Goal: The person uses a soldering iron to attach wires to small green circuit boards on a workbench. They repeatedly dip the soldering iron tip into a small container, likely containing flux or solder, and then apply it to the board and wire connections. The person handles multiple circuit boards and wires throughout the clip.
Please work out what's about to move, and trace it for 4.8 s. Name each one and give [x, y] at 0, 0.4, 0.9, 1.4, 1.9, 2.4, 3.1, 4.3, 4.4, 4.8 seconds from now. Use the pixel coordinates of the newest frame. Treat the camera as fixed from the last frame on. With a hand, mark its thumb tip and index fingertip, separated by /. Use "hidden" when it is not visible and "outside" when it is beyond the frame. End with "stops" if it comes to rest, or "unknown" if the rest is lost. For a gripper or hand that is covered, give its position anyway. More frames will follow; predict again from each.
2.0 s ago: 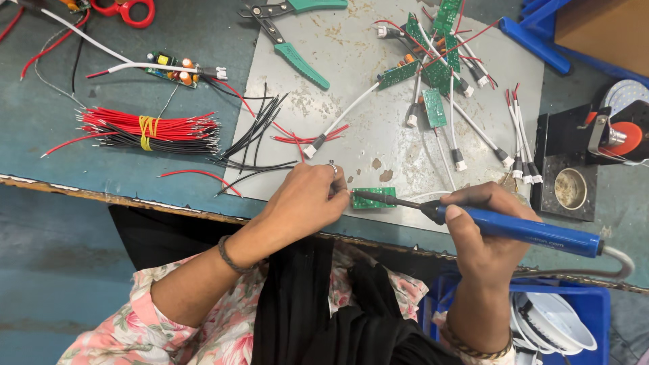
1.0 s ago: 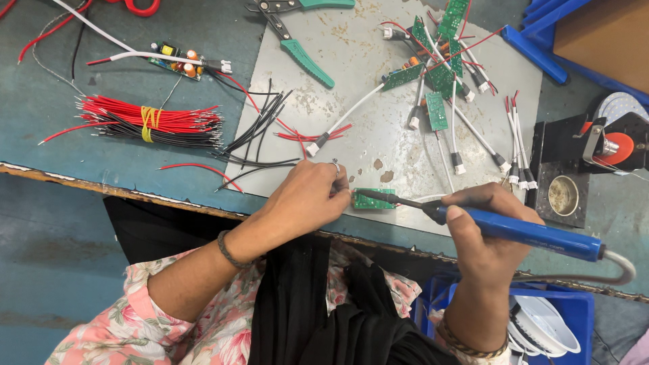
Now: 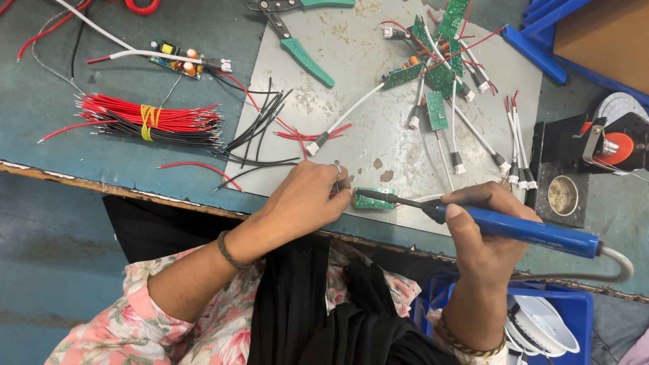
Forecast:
blue soldering iron: [487, 222] [490, 223] [495, 214] [442, 205] [409, 203] [408, 197] [406, 174] [509, 266] [510, 264] [505, 267]
short black wire: [262, 166] [262, 166] [262, 166] [262, 166] [262, 166] [262, 166] [243, 139] hidden hidden hidden
small green circuit board with white cable: [374, 199] [374, 199] [374, 199] [374, 199] [373, 205] [365, 186] [354, 171] stops
left hand: [345, 190]/[346, 186] [346, 191]/[346, 186] [345, 186]/[344, 178] [351, 182]/[346, 173] [327, 185]/[318, 177] [178, 166]/[184, 149] [250, 141]/[249, 130] [454, 184]/[460, 176] [471, 184]/[473, 176] [472, 184]/[472, 175]
right hand: [451, 207]/[451, 201] [456, 208]/[457, 202] [483, 201]/[485, 190] [401, 207]/[428, 177] [369, 215]/[396, 189] [371, 197]/[396, 182] [366, 185]/[395, 167] [459, 243]/[507, 262] [458, 244]/[506, 264] [455, 247]/[501, 270]

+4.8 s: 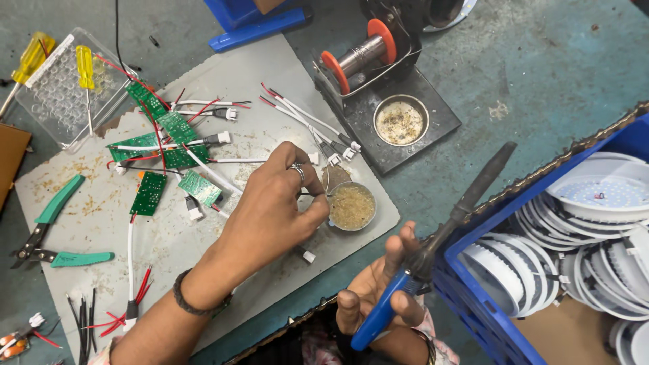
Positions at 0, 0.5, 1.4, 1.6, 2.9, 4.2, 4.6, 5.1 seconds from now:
blue soldering iron: [418, 269] [413, 268] [412, 259] [412, 249] [412, 240] [427, 200] [404, 170] [399, 165]
short black wire: hidden hidden [308, 188] [306, 192] hidden [213, 311] [224, 301] [221, 297]
left hand: [322, 202]/[317, 191] [327, 197]/[322, 186] [323, 197]/[318, 187] [319, 204]/[316, 192] [333, 182]/[327, 175] [193, 331]/[189, 324] [192, 324]/[187, 317] [190, 319]/[184, 315]
right hand: [351, 286]/[395, 292] [348, 282]/[393, 290] [349, 274]/[395, 275] [349, 268]/[396, 266] [351, 260]/[395, 256] [405, 185]/[403, 178] [380, 156]/[376, 153] [378, 152]/[374, 149]

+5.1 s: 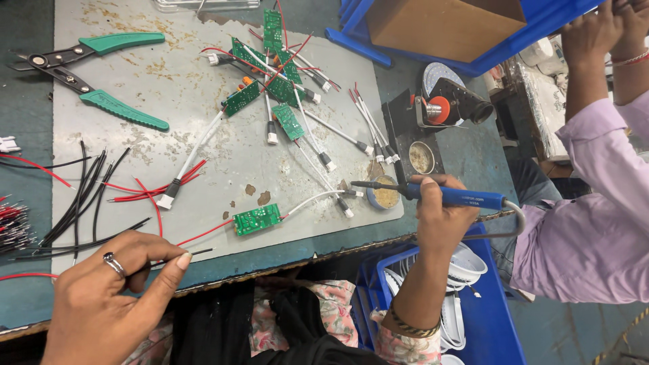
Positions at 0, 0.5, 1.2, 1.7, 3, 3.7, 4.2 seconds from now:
blue soldering iron: [436, 194] [437, 186] [446, 199] [445, 198] [432, 215] [400, 238] [364, 247]
short black wire: [177, 259] [179, 257] hidden hidden hidden [218, 256] [217, 256]
left hand: [183, 263]/[172, 257] [186, 263]/[179, 257] [268, 281]/[260, 275] [289, 277]/[286, 268] [219, 268]/[214, 262] [212, 266]/[208, 259] [210, 266]/[207, 257]
right hand: [427, 181]/[419, 179] [431, 172]/[420, 171] [442, 186]/[432, 185] [438, 183]/[428, 183] [461, 210]/[442, 213] [414, 239]/[416, 229] [354, 242]/[350, 234]

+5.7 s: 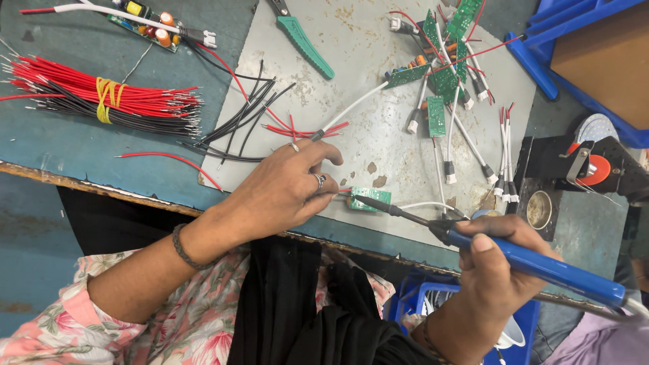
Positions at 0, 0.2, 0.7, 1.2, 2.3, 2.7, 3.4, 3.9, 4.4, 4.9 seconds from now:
blue soldering iron: [487, 246] [482, 244] [504, 247] [587, 270] [573, 260] [587, 274] [489, 257] [487, 254] [492, 254] [487, 252]
short black wire: [340, 195] [340, 195] [339, 194] [340, 187] [334, 182] [337, 196] hidden hidden hidden hidden
left hand: [331, 200]/[331, 191] [332, 200]/[330, 191] [330, 199]/[331, 190] [329, 194]/[335, 185] [321, 189]/[327, 177] [329, 201]/[330, 193] [342, 215]/[340, 206] [343, 214]/[337, 209] stops
right hand: [483, 237]/[472, 229] [476, 235]/[466, 227] [515, 243]/[514, 239] [596, 262]/[587, 256] [579, 249]/[567, 246] [609, 274]/[595, 267] [497, 252]/[495, 245] [491, 249]/[493, 242] [500, 251]/[505, 240] [491, 248]/[492, 242]

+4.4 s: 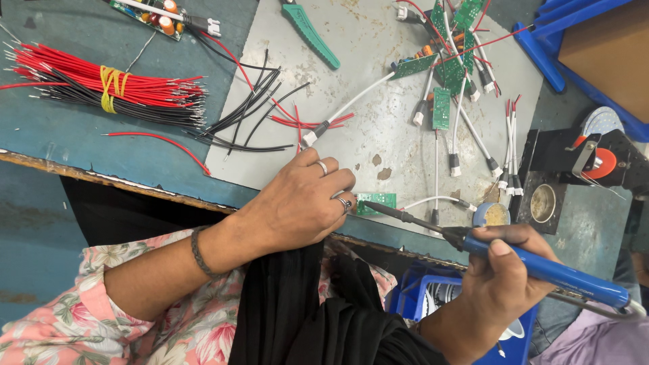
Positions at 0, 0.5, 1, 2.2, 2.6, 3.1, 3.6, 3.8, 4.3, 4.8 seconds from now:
right hand: [503, 247]/[509, 236] [494, 244]/[495, 238] [505, 246]/[502, 238] [495, 242]/[490, 237] [507, 245]/[499, 239] [497, 242]/[491, 237] [503, 245]/[493, 239] [500, 245]/[494, 238] [501, 244]/[496, 237] [494, 242]/[491, 236]

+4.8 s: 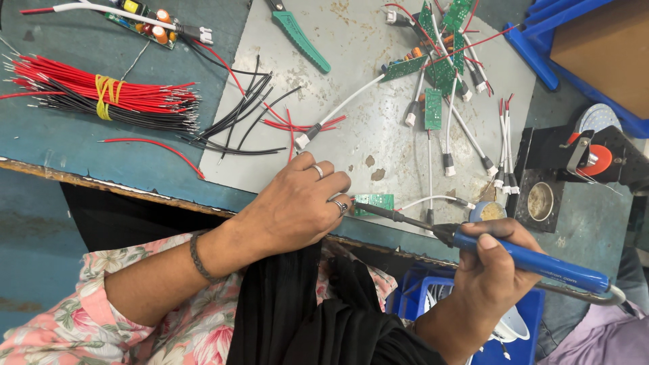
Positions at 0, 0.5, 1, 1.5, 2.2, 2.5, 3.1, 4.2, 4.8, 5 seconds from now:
blue soldering iron: [484, 245] [491, 247] [484, 246] [494, 248] [483, 246] [489, 248] [482, 246] [499, 248] [523, 234] [505, 231]
right hand: [489, 243]/[485, 236] [502, 244]/[490, 238] [490, 241]/[487, 236] [505, 245]/[500, 237] [488, 243]/[489, 235] [496, 245]/[500, 235] [488, 243]/[485, 236] [511, 249]/[507, 239] [552, 259]/[536, 228] [524, 253]/[513, 224]

